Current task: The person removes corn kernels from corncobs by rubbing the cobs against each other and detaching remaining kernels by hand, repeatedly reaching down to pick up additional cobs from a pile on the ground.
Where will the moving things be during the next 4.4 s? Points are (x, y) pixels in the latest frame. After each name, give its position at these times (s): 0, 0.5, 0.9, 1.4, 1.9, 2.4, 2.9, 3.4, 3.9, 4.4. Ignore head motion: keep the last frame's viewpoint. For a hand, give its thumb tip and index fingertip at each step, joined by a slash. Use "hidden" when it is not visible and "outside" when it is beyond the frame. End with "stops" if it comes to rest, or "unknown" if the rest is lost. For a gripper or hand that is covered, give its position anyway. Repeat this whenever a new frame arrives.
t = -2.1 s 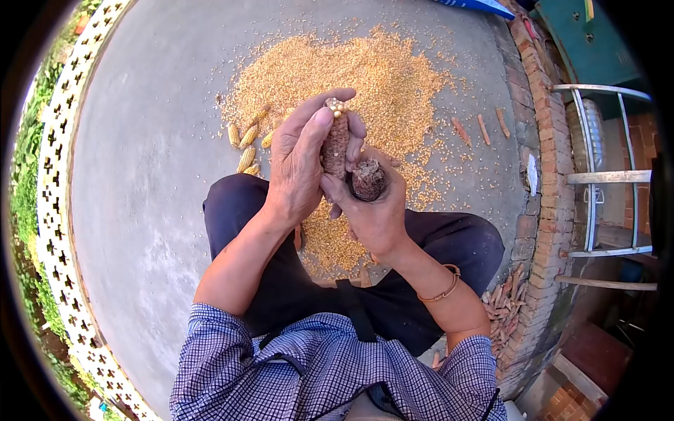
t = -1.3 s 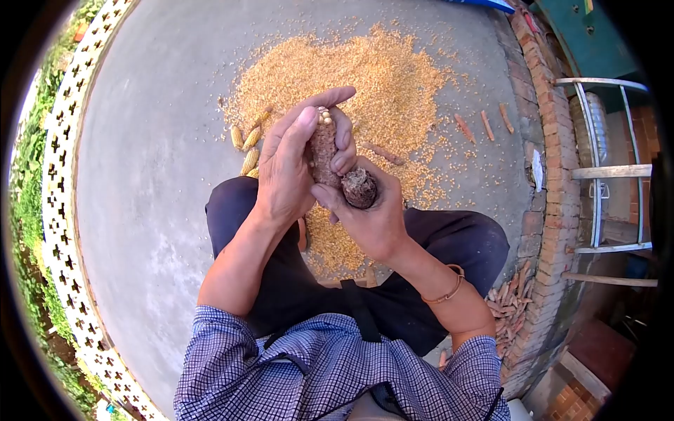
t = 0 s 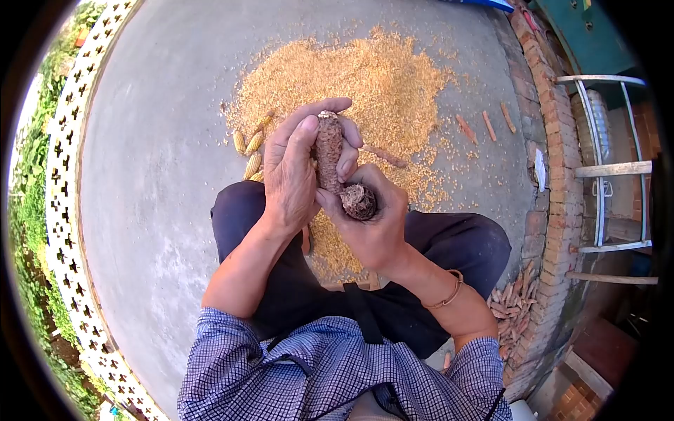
nearly stripped reddish corncob: (329, 152) (337, 143) (327, 146) (330, 152) (332, 150) (508, 140) hidden hidden hidden hidden
bare corncob with dark end: (358, 201) (365, 190) (367, 191) (365, 193) (362, 186) (529, 172) (526, 316) (511, 252) (513, 246) (503, 237)
left hand: (308, 115)/(348, 104) (316, 124)/(344, 102) (304, 123)/(340, 95) (310, 132)/(349, 107) (312, 135)/(346, 112) (293, 165)/(305, 141) (241, 205)/(241, 200) (251, 195)/(246, 188) (245, 170)/(240, 162) (248, 149)/(245, 143)
right hand: (322, 194)/(343, 190) (333, 182)/(355, 161) (327, 191)/(343, 176) (326, 189)/(346, 170) (321, 185)/(335, 165) (506, 165)/(510, 164) (516, 313)/(522, 311) (502, 230)/(507, 224) (503, 227)/(510, 222) (495, 216)/(504, 214)

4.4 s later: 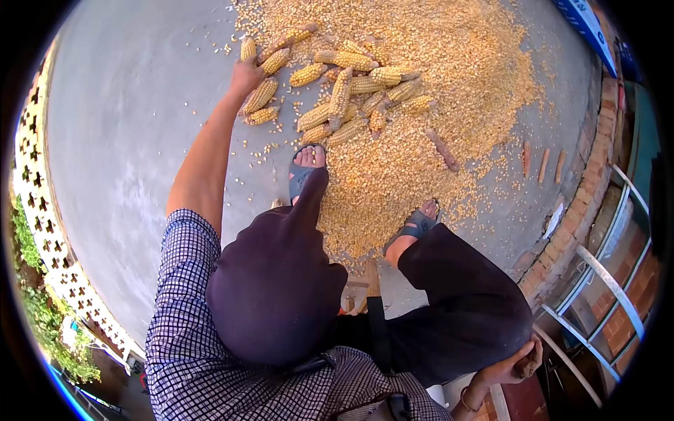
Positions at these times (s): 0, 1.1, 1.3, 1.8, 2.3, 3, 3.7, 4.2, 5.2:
bare corncob with dark end: (526, 364) (527, 365) (523, 365) (521, 418) outside (474, 382) outside (540, 403) (469, 417)
yellow ear of corn: (249, 52) (280, 83) (272, 88) hidden outside hidden hidden outside outside
left hand: (260, 68)/(257, 57) (282, 90)/(280, 83) (268, 97)/(280, 78) unknown
right hand: (532, 345)/(536, 342) (532, 343)/(538, 339) (529, 345)/(534, 341) (528, 405)/(548, 406) outside/(536, 416) (470, 377)/(473, 379) unknown

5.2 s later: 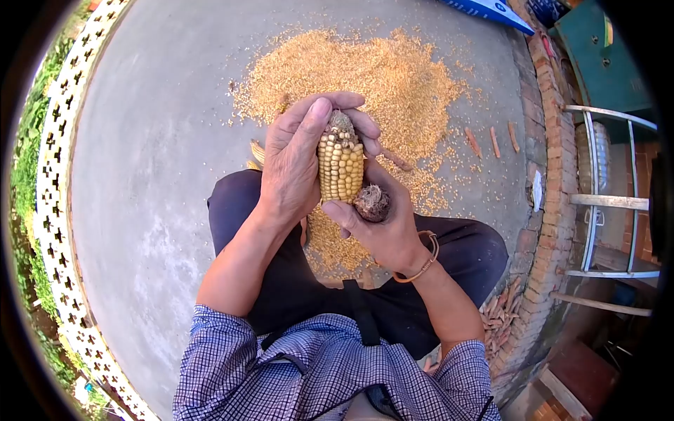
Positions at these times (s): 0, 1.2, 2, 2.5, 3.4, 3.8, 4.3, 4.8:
bare corncob with dark end: (371, 203) (393, 202) (390, 201) (390, 202) (394, 197) (416, 196) (408, 196) (404, 203)
yellow ear of corn: (340, 159) (360, 159) (367, 157) (368, 161) (370, 155) (381, 156) (376, 157) (380, 153)
left hand: (321, 100)/(359, 99) (334, 94)/(368, 107) (347, 99)/(374, 102) (358, 106)/(386, 114) (356, 102)/(389, 103) (359, 98)/(385, 88) (348, 94)/(386, 92) (341, 88)/(385, 87)
right hand: (324, 207)/(335, 175) (346, 205)/(355, 177) (347, 196)/(371, 165) (348, 197)/(371, 173) (351, 191)/(368, 163) (383, 180)/(376, 158) (368, 181)/(377, 163) (409, 161)/(374, 156)

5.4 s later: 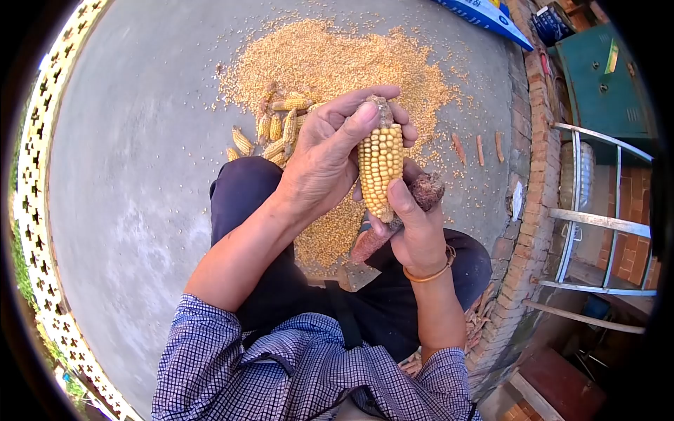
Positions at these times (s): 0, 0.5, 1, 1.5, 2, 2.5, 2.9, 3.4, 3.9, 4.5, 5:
bare corncob with dark end: (405, 210) (404, 210) (394, 215) (404, 209) (399, 207) (392, 208) (395, 209) (382, 214) (383, 217) (397, 213) (386, 218)
yellow ear of corn: (380, 161) (372, 161) (381, 162) (373, 162) (361, 159) (375, 159) (366, 157) (366, 159) (369, 157) (370, 156) (372, 153)
handful of discolored corn kernels: hidden hidden hidden hidden (330, 139) (331, 138) (332, 137) (333, 135) (337, 132) (343, 129) (336, 128)
left hand: (372, 102)/(400, 93) (346, 85)/(395, 95) (360, 95)/(397, 89) (357, 95)/(397, 97) (340, 88)/(377, 92) (357, 98)/(391, 90) (349, 94)/(386, 98) (329, 80)/(378, 95) (351, 93)/(386, 92) (336, 83)/(386, 96) (330, 79)/(384, 90)
right hand: (397, 177)/(373, 160) (369, 191)/(370, 174) (414, 178)/(370, 164) (381, 190)/(371, 167) (361, 198)/(363, 164) (401, 181)/(365, 161) (354, 198)/(365, 173) (391, 188)/(356, 166) (398, 184)/(364, 163) (364, 195)/(368, 174) (403, 176)/(367, 164)

